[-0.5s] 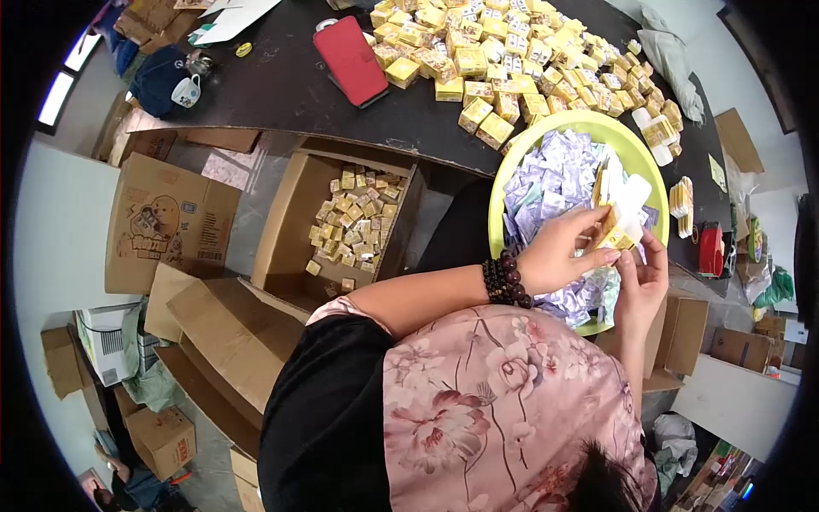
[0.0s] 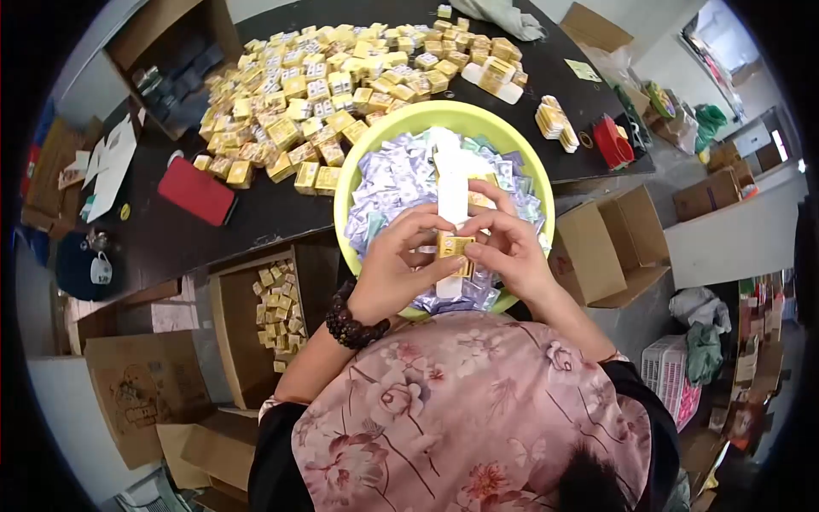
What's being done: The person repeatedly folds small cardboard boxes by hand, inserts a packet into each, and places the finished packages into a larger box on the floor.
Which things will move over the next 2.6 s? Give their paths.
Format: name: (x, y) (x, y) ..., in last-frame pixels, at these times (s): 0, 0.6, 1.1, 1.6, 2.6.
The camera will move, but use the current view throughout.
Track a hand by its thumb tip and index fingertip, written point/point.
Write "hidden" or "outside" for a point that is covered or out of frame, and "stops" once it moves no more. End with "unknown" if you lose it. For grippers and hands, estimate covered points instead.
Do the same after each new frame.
small yellow cardboard box: (454, 250) (460, 251) (385, 227) (404, 227) (424, 255)
left hand: (458, 263)/(449, 227) (463, 266)/(452, 220) (385, 227)/(372, 199) (406, 231)/(404, 205) (418, 252)/(432, 225)
right hand: (468, 249)/(465, 235) (476, 241)/(475, 229) (447, 209)/(443, 185) (452, 230)/(452, 221) (437, 283)/(440, 276)

